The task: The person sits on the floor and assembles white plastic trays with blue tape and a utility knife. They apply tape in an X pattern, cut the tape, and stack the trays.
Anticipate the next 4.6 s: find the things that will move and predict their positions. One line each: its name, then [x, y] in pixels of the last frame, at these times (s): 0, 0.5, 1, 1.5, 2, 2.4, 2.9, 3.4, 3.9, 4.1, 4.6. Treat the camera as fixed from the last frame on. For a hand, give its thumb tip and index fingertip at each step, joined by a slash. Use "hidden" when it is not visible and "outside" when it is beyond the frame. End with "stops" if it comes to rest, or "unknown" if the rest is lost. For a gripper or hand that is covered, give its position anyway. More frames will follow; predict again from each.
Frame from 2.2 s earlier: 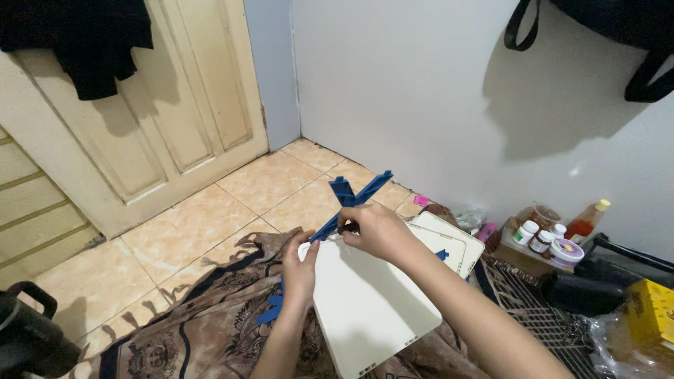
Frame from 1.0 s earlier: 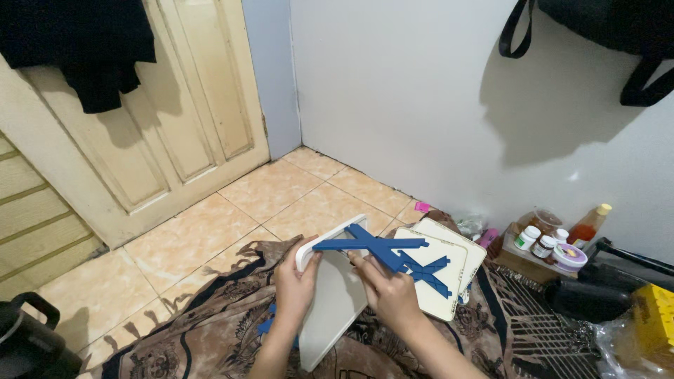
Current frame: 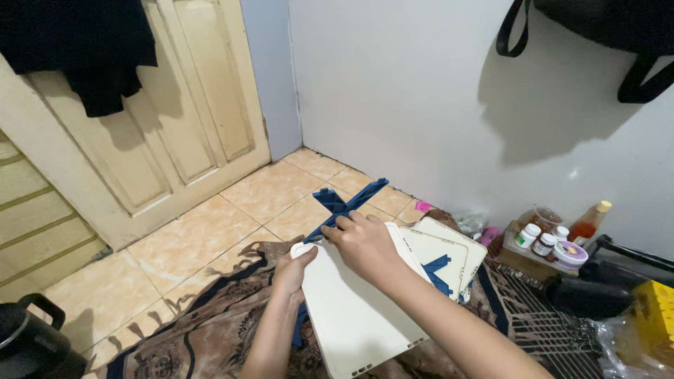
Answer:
white plastic tray with blue X brace: [358, 305] [363, 305] [359, 300] [346, 279] [352, 297] [356, 332] [342, 312] [316, 283] [327, 269] [349, 266] [335, 276]
black-handled screwdriver: [327, 238] [321, 241] [318, 239] [325, 231] [384, 260] [380, 294] [386, 303] [381, 309] [399, 294] [420, 293] [414, 293]
left hand: [315, 249]/[316, 244] [318, 252]/[315, 243] [316, 249]/[314, 245] [299, 238]/[300, 235] [309, 254]/[314, 255] [323, 283]/[336, 290] [319, 277]/[324, 267] [348, 257]/[361, 253] [355, 232]/[360, 223] [339, 200]/[341, 189] [366, 184]/[348, 185]
right hand: [331, 242]/[328, 230] [325, 247]/[323, 241] [325, 243]/[325, 239] [327, 238]/[327, 225] [388, 268]/[389, 255] [381, 298]/[386, 293] [374, 309]/[384, 310] [365, 322]/[371, 326] [383, 308]/[392, 314] [397, 301]/[407, 307] [392, 297]/[403, 305]

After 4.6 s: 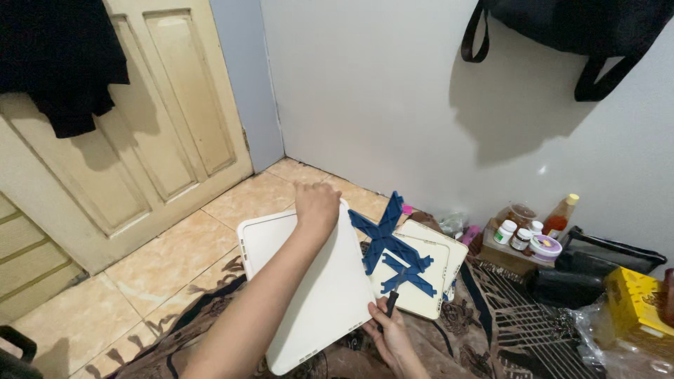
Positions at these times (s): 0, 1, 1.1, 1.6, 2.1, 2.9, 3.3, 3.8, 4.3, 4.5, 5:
white plastic tray with blue X brace: [314, 286] [300, 300] [300, 301] [297, 302] [294, 299] [297, 306] [293, 303] [304, 300] [324, 283] [337, 283] [357, 266]
black-handled screwdriver: [393, 298] hidden hidden hidden hidden hidden hidden hidden [416, 234] [419, 226] [396, 208]
left hand: [339, 193]/[322, 195] [330, 221]/[324, 225] [328, 220]/[324, 224] [335, 221]/[319, 225] [335, 213]/[315, 222] [332, 225]/[316, 232] [327, 223]/[310, 229] [319, 217]/[301, 227] [276, 215]/[271, 238] [283, 219]/[288, 242] [325, 249]/[327, 240]
right hand: [372, 303]/[383, 310] [371, 252]/[366, 241] [369, 251]/[365, 241] [370, 252]/[363, 232] [365, 253]/[360, 231] [353, 257]/[354, 245] [356, 254]/[355, 242] [355, 249]/[350, 233] [393, 239]/[403, 244] [393, 236]/[405, 237] [376, 227]/[392, 225]

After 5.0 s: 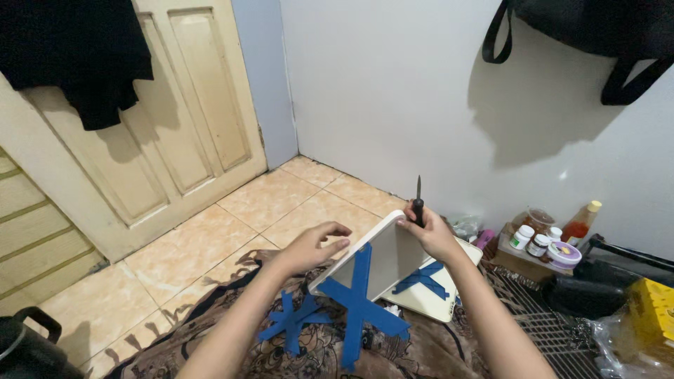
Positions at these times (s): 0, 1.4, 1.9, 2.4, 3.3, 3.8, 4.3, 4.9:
white plastic tray with blue X brace: [377, 261] [350, 234] [344, 235] [372, 275] [334, 236] [341, 240] [345, 250] [348, 257]
black-handled screwdriver: [418, 204] [376, 244] [399, 233] [397, 248] [360, 255] [370, 260] [377, 262] [381, 265]
left hand: [346, 243]/[347, 234] [342, 254]/[342, 212] [338, 258]/[338, 214] [326, 267]/[323, 237] [313, 257]/[312, 215] [325, 259]/[328, 222] [328, 268]/[334, 230] [332, 275]/[336, 235]
right hand: [398, 222]/[414, 221] [378, 251]/[373, 238] [399, 243]/[405, 235] [399, 257]/[399, 244] [365, 268]/[359, 246] [377, 271]/[372, 253] [379, 273]/[377, 257] [382, 274]/[379, 258]

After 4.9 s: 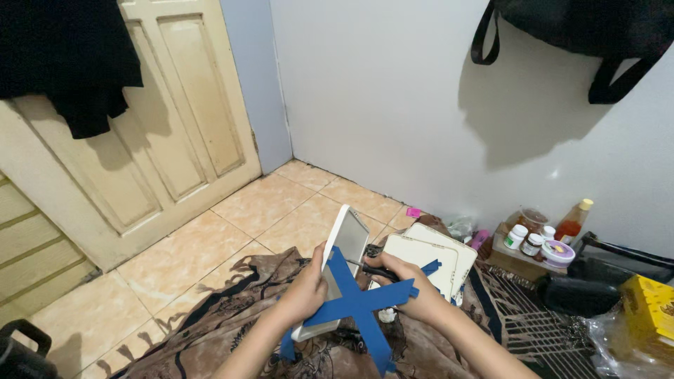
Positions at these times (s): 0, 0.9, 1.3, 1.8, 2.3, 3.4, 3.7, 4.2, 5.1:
white plastic tray with blue X brace: [339, 263] [371, 269] [366, 262] [333, 245] [326, 235] [323, 241] [350, 275] [361, 281] [335, 249]
black-handled screwdriver: [372, 271] [331, 257] [327, 250] [373, 248] [370, 243] [363, 257] [360, 245] [321, 262] [360, 272]
left hand: [323, 282]/[327, 242] [318, 280]/[320, 262] [324, 272]/[316, 244] [303, 277]/[324, 225] [302, 266]/[319, 220] [306, 269]/[312, 228] [306, 275]/[300, 237] [311, 287]/[311, 258] [310, 275]/[312, 233]
right hand: [372, 279]/[369, 264] [336, 267]/[329, 246] [331, 263]/[330, 244] [378, 258]/[374, 244] [377, 253]/[377, 248] [370, 268]/[358, 250] [363, 258]/[351, 245] [324, 269]/[319, 254] [362, 281]/[352, 264]

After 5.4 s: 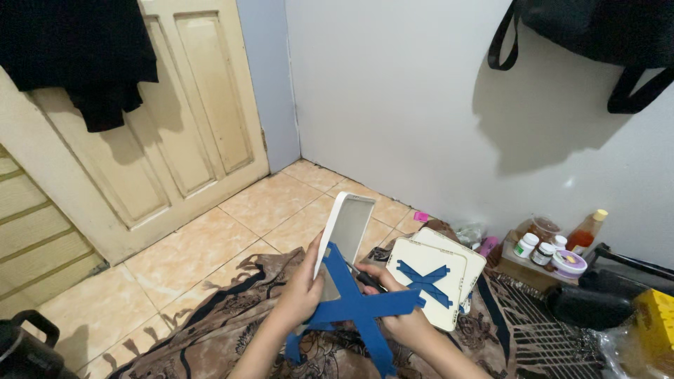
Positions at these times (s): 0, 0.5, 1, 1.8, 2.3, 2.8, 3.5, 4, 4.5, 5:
white plastic tray with blue X brace: [341, 247] [337, 250] [342, 258] [330, 270] [347, 273] [342, 281] [343, 294] [350, 278] [351, 258] [330, 238]
black-handled screwdriver: [364, 277] [367, 276] [367, 280] [355, 255] [367, 240] [366, 261] [367, 260] [366, 250] [379, 265] [387, 263]
left hand: [320, 274]/[320, 231] [319, 276]/[320, 234] [315, 286]/[328, 243] [324, 272]/[334, 261] [344, 268]/[325, 245] [346, 275]/[332, 255] [350, 277]/[335, 255] [346, 275]/[355, 263] [325, 271]/[336, 246] [316, 262]/[320, 233]
right hand: [366, 289]/[360, 267] [367, 287]/[359, 265] [371, 292]/[362, 272] [358, 275]/[358, 243] [357, 260]/[366, 246] [366, 278]/[362, 264] [365, 279]/[361, 265] [369, 269]/[371, 252] [384, 277]/[372, 243] [389, 272]/[388, 257]

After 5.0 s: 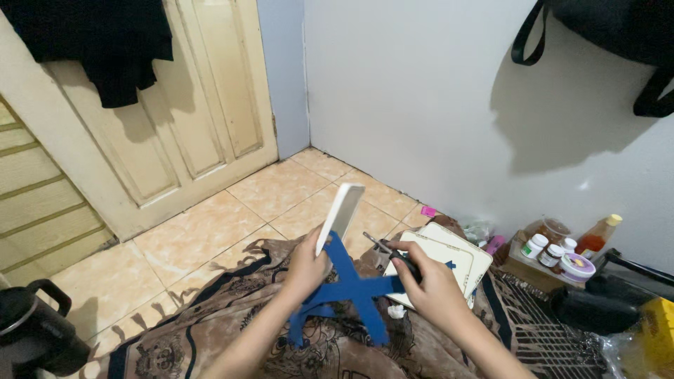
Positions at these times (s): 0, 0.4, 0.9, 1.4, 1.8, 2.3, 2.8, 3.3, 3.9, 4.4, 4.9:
white plastic tray with blue X brace: [337, 226] [326, 242] [350, 247] [364, 286] [381, 301] [383, 304] [389, 311] [387, 322] [375, 325] [364, 296] [367, 284]
black-handled screwdriver: [395, 254] [408, 237] [409, 229] [372, 256] [366, 251] [357, 245] [348, 238] hidden hidden [349, 249] [347, 232]
left hand: [323, 250]/[327, 221] [329, 239]/[320, 227] [337, 255]/[329, 235] [321, 249]/[330, 247] [321, 251]/[336, 251] [332, 252]/[338, 245] [337, 251]/[339, 242] [349, 264]/[350, 252] [350, 273]/[350, 260] [323, 258]/[324, 250] [324, 240]/[328, 235]
right hand: [397, 263]/[397, 247] [384, 248]/[391, 244] [381, 241]/[394, 237] [374, 259]/[379, 270] [362, 235]/[357, 223] [350, 237]/[351, 229] [355, 243]/[355, 233] [367, 246]/[365, 240] [367, 259]/[366, 253] [350, 256]/[354, 244] [345, 240]/[352, 229]

